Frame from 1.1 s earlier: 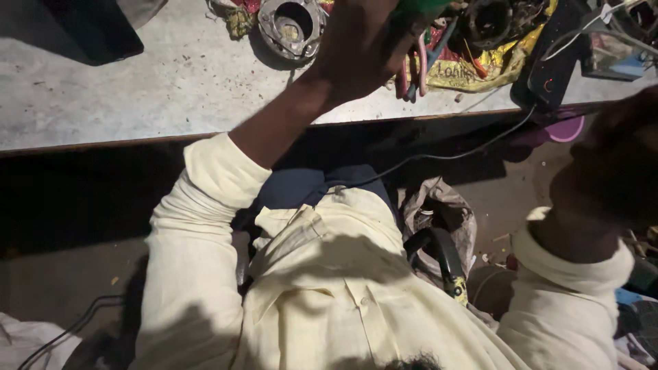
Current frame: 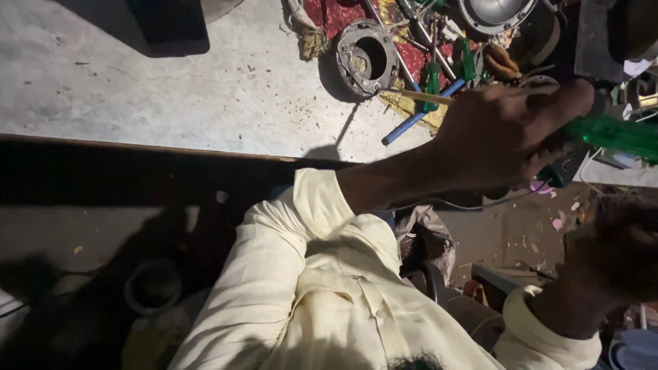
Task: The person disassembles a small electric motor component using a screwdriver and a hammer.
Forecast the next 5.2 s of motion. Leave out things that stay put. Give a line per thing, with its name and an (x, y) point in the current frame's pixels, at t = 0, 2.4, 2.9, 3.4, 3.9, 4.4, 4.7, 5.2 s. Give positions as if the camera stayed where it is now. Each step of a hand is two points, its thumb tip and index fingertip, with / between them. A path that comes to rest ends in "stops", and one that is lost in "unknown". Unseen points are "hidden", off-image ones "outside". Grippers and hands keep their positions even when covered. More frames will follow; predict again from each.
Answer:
long yellow-shaft screwdriver with green handle: (504, 113) hidden (490, 59) (499, 105) (493, 118) (484, 123) (455, 124) (445, 152)
dark-handled hammer: (627, 236) (641, 226) (646, 222) (642, 232) (639, 242) (636, 252) (632, 258) (625, 257)
left hand: (572, 150)/(591, 90) (581, 9)/(575, 13) (590, 53)/(607, 16) (565, 129)/(567, 93) (563, 143)/(558, 119) (542, 153)/(548, 118) (519, 153)/(515, 136) (505, 207)/(506, 189)
right hand: (614, 241)/(648, 233) (634, 230)/(616, 221) (632, 225)/(630, 210) (648, 242)/outside (640, 250)/outside (621, 249)/outside (616, 252)/outside (602, 244)/outside

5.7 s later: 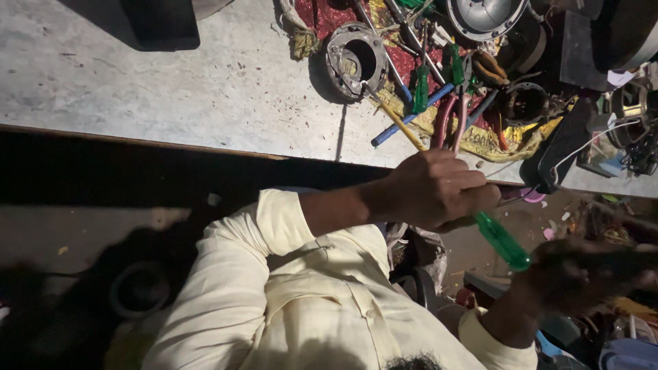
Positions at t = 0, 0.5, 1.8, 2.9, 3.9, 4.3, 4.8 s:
round metal motor housing: (356, 61) (356, 61) (356, 61) (363, 73) (372, 79) (359, 73) (363, 79)
long yellow-shaft screwdriver with green handle: (432, 159) (434, 145) (496, 110) (542, 105) stops
dark-handled hammer: (612, 263) (575, 278) (571, 63) (616, 83) stops
left hand: (485, 210)/(487, 199) (475, 203)/(477, 185) (441, 194)/(463, 151) (393, 108)/(389, 34) (400, 114)/(421, 20) (408, 114)/(404, 24) (408, 113)/(418, 26)
right hand: (584, 261)/(636, 278) (521, 261)/(562, 263) (499, 108)/(520, 90) (447, 164)/(470, 144) (448, 163)/(469, 140) (460, 155)/(483, 131) (447, 115)/(466, 94)

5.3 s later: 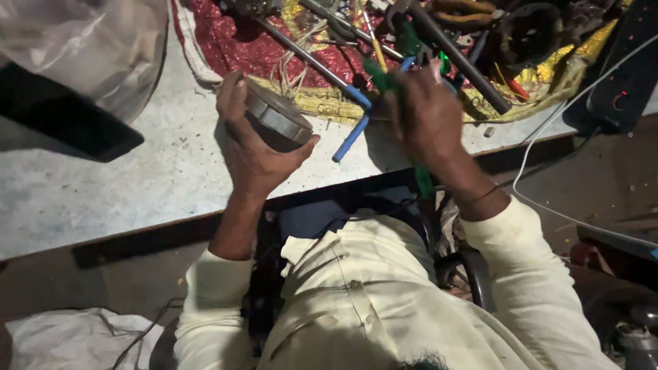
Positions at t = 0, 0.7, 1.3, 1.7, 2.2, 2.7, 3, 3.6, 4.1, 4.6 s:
round metal motor housing: (277, 116) (270, 114) (266, 117) (278, 118) (296, 115) (301, 114) (297, 110) (307, 109) (297, 110) (297, 105)
green screwdriver with dark shaft: (372, 68) (363, 80) stops
short green screwdriver with yellow sleeve: (406, 27) (417, 35) (426, 43) (445, 62) (346, 106) (343, 91) (337, 88) (333, 75) (299, 72) (295, 69)
left hand: (319, 135)/(243, 83) (314, 134)/(235, 80) (312, 137)/(230, 85) (320, 133)/(235, 82) (331, 129)/(266, 80) (336, 126)/(276, 77) (348, 118)/(282, 62) (319, 91)/(326, 75) (305, 80)/(303, 84) (306, 85)/(308, 82)
right hand: (390, 93)/(396, 69) (399, 48)/(412, 20) (464, 57)/(464, 51) (503, 56)/(491, 55) (386, 91)/(379, 87) (358, 89)/(374, 70) (342, 89)/(370, 48) (338, 74)/(344, 47) (420, 88)/(448, 60) (445, 73)/(465, 37)

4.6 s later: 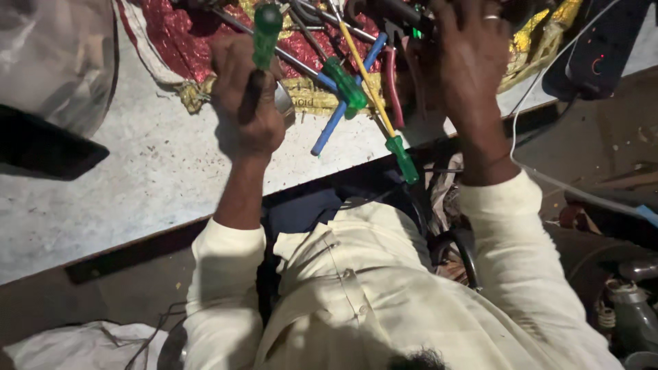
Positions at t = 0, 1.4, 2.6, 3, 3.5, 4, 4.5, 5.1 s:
round metal motor housing: (269, 98) (283, 96) (264, 117) (272, 109) (287, 106) (265, 117) (260, 110) (295, 98)
dark-handled hammer: (427, 21) (526, 8) (455, 22) (441, 42) stops
short green screwdriver with yellow sleeve: (262, 60) (295, 47) (261, 53) (319, 76) (413, 29) (392, 47) stops
left hand: (271, 74)/(277, 72) (287, 60)/(286, 60) (260, 75)/(260, 74) (307, 78)/(290, 87) (313, 108)/(298, 72) (301, 131)/(267, 103) (309, 135)/(236, 83) (326, 135)/(287, 61)
right hand: (421, 51)/(436, 11) (513, 56)/outside (462, 52)/(465, 16) (401, 89)/(427, 10) (443, 68)/(441, 36) (391, 116)/(393, 101) (354, 140)/(357, 121) (352, 135)/(355, 116)

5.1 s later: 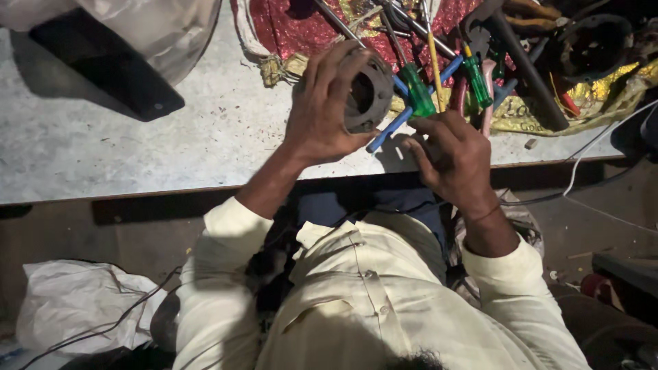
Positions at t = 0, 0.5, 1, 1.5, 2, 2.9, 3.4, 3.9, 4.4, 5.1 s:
round metal motor housing: (360, 92) (345, 88) (345, 85) (344, 88) (343, 85) (339, 85) (345, 88) stops
long yellow-shaft screwdriver with green handle: (439, 98) (439, 98) (439, 101) (441, 101) (450, 112) (467, 158) (467, 160) (435, 170) stops
left hand: (378, 135)/(366, 55) (367, 132)/(342, 47) (360, 127)/(330, 45) (354, 127)/(332, 48) (361, 138)/(327, 45) (353, 126)/(313, 45) (342, 142)/(323, 43) (346, 136)/(323, 43) (352, 143)/(325, 44) (346, 136)/(311, 41)
right hand: (407, 140)/(415, 122) (408, 134)/(415, 117) (426, 126)/(448, 101) (416, 128)/(443, 100) (471, 187)/(479, 160) (530, 209)/(526, 185) (547, 213)/(525, 182) (494, 231)/(482, 199) (475, 221)/(471, 199) (493, 243)/(481, 208)

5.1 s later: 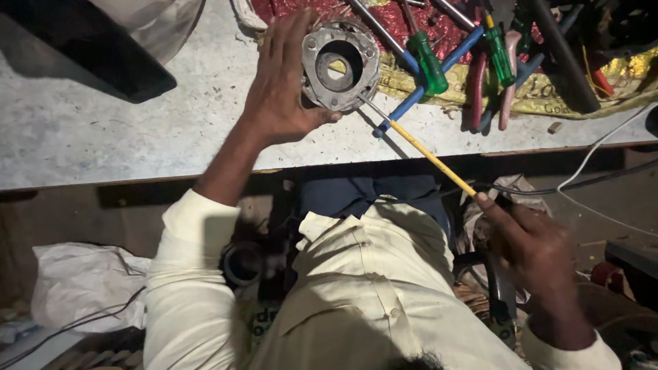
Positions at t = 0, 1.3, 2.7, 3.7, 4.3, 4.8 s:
round metal motor housing: (340, 65) (307, 3) (352, 72) (349, 65) (350, 61) (348, 59)
long yellow-shaft screwdriver with green handle: (437, 162) (464, 95) (463, 101) (473, 156) (473, 154) (462, 164)
left hand: (342, 119)/(304, 13) outside (369, 134)/(347, 75) (348, 131)/(326, 16) (343, 121)/(323, 10) (341, 117)/(324, 6)
right hand: (494, 236)/(483, 200) (495, 163)/(504, 141) (498, 169)/(505, 152) (555, 224)/(545, 195) (552, 237)/(541, 198) (535, 230)/(514, 197)

